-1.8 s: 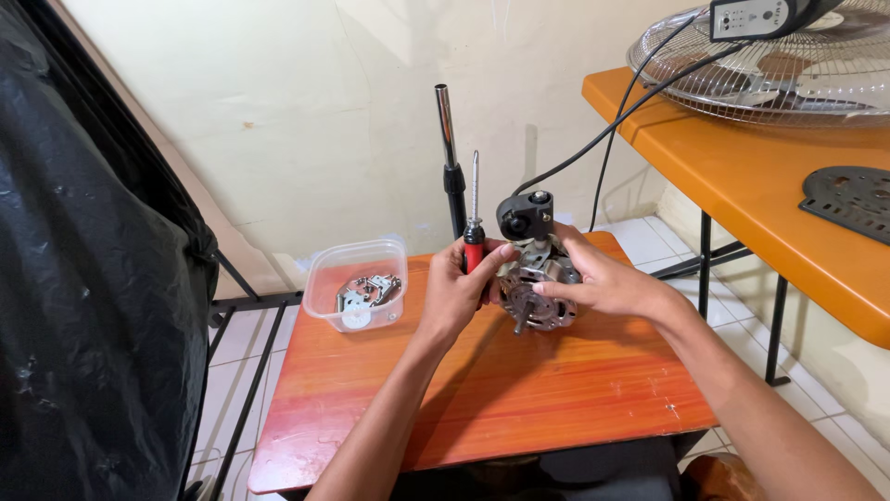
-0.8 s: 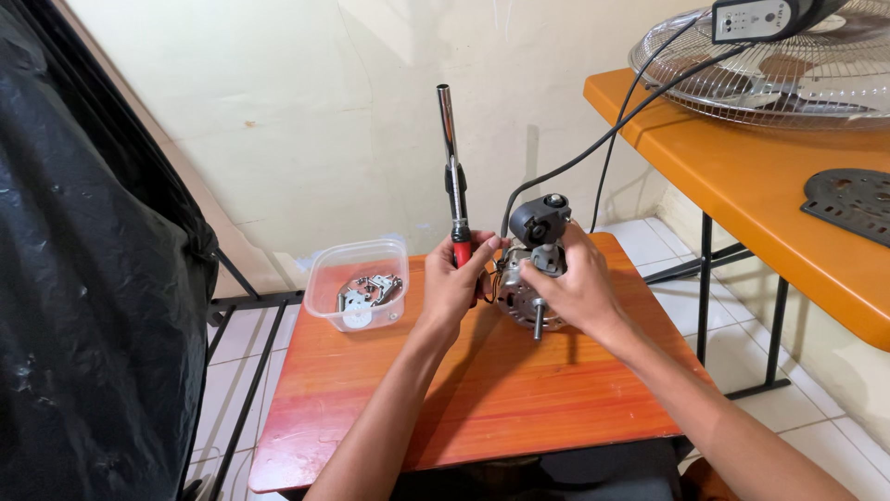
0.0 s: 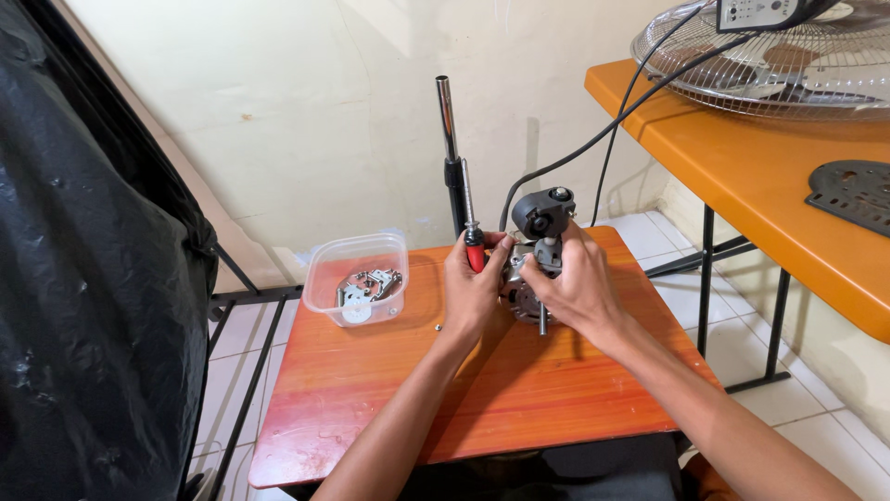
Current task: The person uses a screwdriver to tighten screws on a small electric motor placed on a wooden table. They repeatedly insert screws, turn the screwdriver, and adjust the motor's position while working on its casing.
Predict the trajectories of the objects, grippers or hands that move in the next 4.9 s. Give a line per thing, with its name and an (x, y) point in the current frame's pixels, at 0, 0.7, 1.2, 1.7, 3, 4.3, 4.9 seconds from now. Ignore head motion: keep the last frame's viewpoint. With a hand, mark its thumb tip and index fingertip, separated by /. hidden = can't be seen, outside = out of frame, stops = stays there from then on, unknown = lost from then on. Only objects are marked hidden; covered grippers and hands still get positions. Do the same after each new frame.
red and black screwdriver: (473, 239) (469, 238) (450, 293) (451, 303) (455, 219) (469, 166) (493, 189)
left hand: (508, 241)/(503, 241) (507, 247)/(500, 247) (457, 317)/(452, 300) (462, 328)/(444, 319) (436, 211)/(422, 209) (449, 142)/(443, 153) (521, 207)/(477, 176)
right hand: (528, 257)/(541, 232) (515, 263)/(534, 228) (542, 227)/(537, 214) (546, 222)/(536, 206) (568, 217)/(580, 209) (579, 219)/(549, 219) (576, 219)/(546, 214)

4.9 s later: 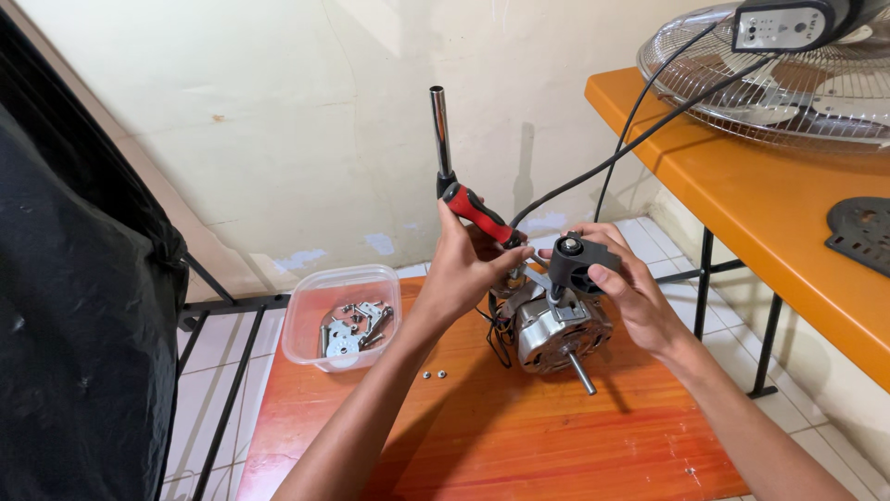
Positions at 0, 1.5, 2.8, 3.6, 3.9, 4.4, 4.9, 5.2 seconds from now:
red and black screwdriver: (494, 227) (506, 192) (580, 180) (588, 185) (569, 192) (572, 190) (575, 188) (568, 211)
left hand: (525, 250)/(475, 211) (528, 223)/(504, 175) (602, 156)/(586, 107) (605, 176)/(625, 124) (634, 89)/(584, 158) (590, 59)/(590, 145) (641, 94)/(584, 152) (605, 79)/(588, 143)
right hand: (590, 273)/(552, 257) (620, 269)/(566, 266) (611, 260)/(570, 248) (601, 257)/(573, 257) (589, 265)/(565, 259) (587, 265)/(574, 266) stops

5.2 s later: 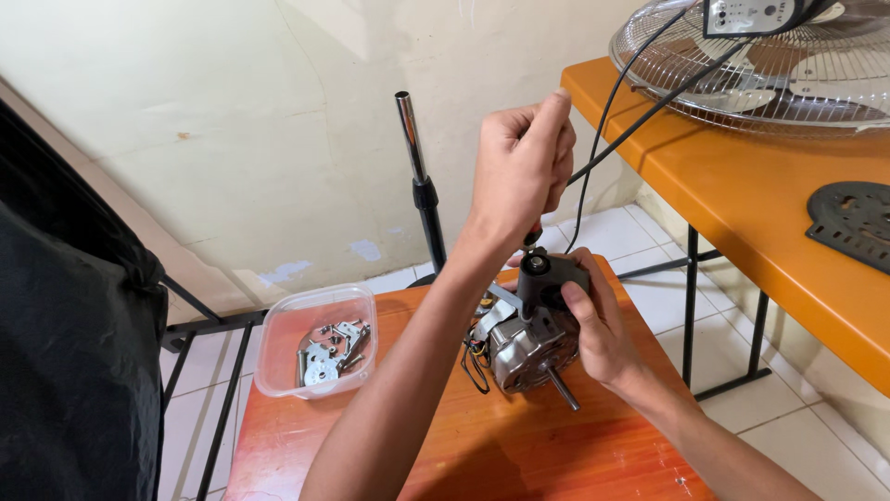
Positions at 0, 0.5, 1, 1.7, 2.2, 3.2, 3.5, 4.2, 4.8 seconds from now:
red and black screwdriver: (534, 231) (528, 224) (522, 216) (517, 223) (504, 220) (513, 210) (503, 212) (508, 186) (505, 198)
left hand: (561, 90)/(549, 158) (540, 111)/(565, 119) (537, 132)/(564, 129) (534, 128)/(534, 169) (513, 104)/(506, 146) (497, 101)/(518, 163) (502, 110)/(499, 167) (484, 124)/(511, 156) (490, 123)/(509, 165)
right hand: (568, 283)/(549, 279) (552, 288)/(534, 268) (566, 281)/(552, 269) (567, 286)/(557, 272) (563, 290)/(556, 278) (561, 290)/(553, 283) stops

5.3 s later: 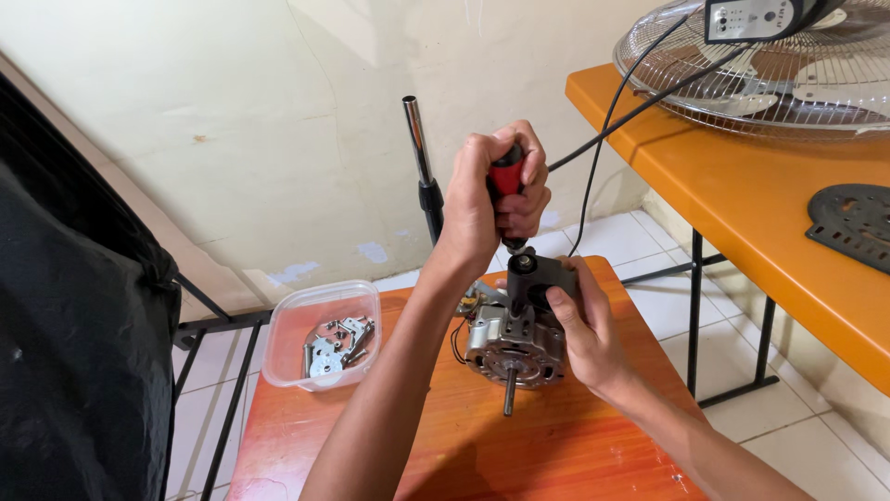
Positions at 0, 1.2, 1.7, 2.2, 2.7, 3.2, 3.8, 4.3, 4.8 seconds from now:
red and black screwdriver: (509, 195) (498, 208) (511, 201) (521, 193) (526, 190) (524, 179) (525, 180) (439, 194) (397, 282)
left hand: (501, 135)/(516, 177) (471, 135)/(509, 169) (488, 135)/(524, 172) (509, 119)/(527, 181) (503, 113)/(537, 167) (505, 116)/(525, 182) (556, 155)/(537, 163) (460, 182)/(452, 185) (400, 263)/(412, 278)
right hand: (554, 292)/(544, 280) (519, 360)/(528, 280) (528, 298)/(523, 281) (542, 293)/(520, 270) (543, 289)/(523, 271) (538, 293)/(519, 274) (551, 276)/(526, 255) (539, 290)/(531, 257) (513, 304)/(513, 277)

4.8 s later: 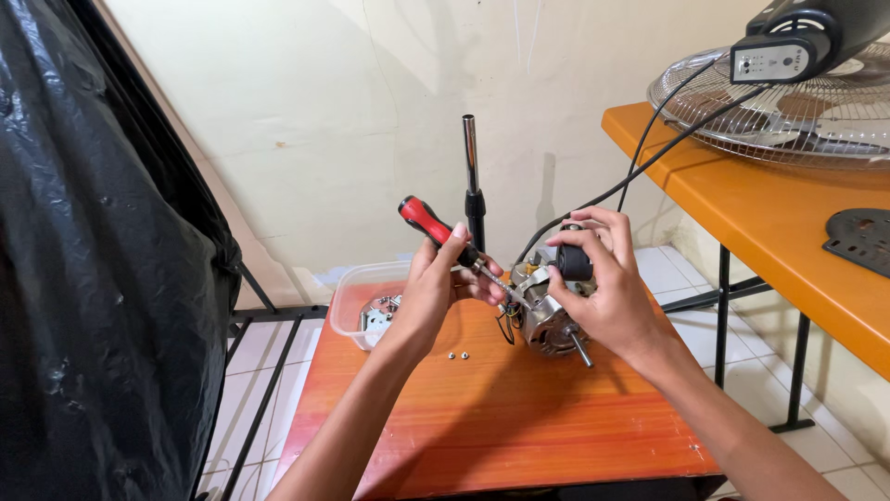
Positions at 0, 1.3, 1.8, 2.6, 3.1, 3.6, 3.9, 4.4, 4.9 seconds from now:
red and black screwdriver: (452, 244) (406, 264) (342, 276) (387, 281) (464, 238) (526, 237) stops
small silver screw: (464, 355) (464, 355) (469, 349) (477, 336) (582, 235) (559, 275) (556, 280) (561, 282) (563, 284)
left hand: (458, 226)/(463, 244) (402, 248)/(424, 248) (333, 256)/(350, 270) (384, 269)/(398, 278) (486, 226)/(483, 235) (544, 266)/(534, 249) (534, 259)/(532, 243) (562, 256)/(546, 235) (553, 252)/(540, 240)
right hand: (549, 271)/(552, 245) (487, 329)/(456, 299) (470, 352)/(462, 337) (495, 344)/(483, 331) (594, 247)/(593, 229) (576, 281)/(568, 267) (569, 285)/(558, 274) (582, 288)/(565, 276) (579, 298)/(567, 280)

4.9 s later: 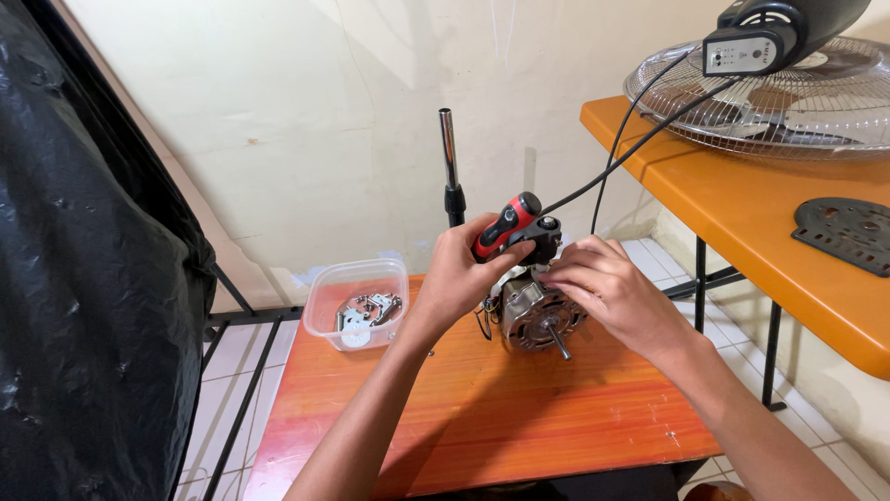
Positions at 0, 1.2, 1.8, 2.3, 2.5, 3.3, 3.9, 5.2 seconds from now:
red and black screwdriver: (501, 232) (490, 229) (491, 232) (489, 233) (486, 230) (492, 222) (501, 222) (518, 215)
left hand: (529, 248)/(516, 236) (520, 247)/(508, 244) (520, 249)/(506, 246) (519, 250)/(508, 244) (514, 241)/(503, 241) (511, 234)/(517, 237) (520, 233)/(529, 236) (510, 169)/(531, 127)
right hand: (556, 294)/(544, 276) (552, 306)/(541, 290) (552, 303)/(543, 286) (546, 308)/(553, 252) (539, 320)/(541, 264) (524, 324)/(527, 267) (522, 318)/(527, 270) (531, 299)/(522, 276)

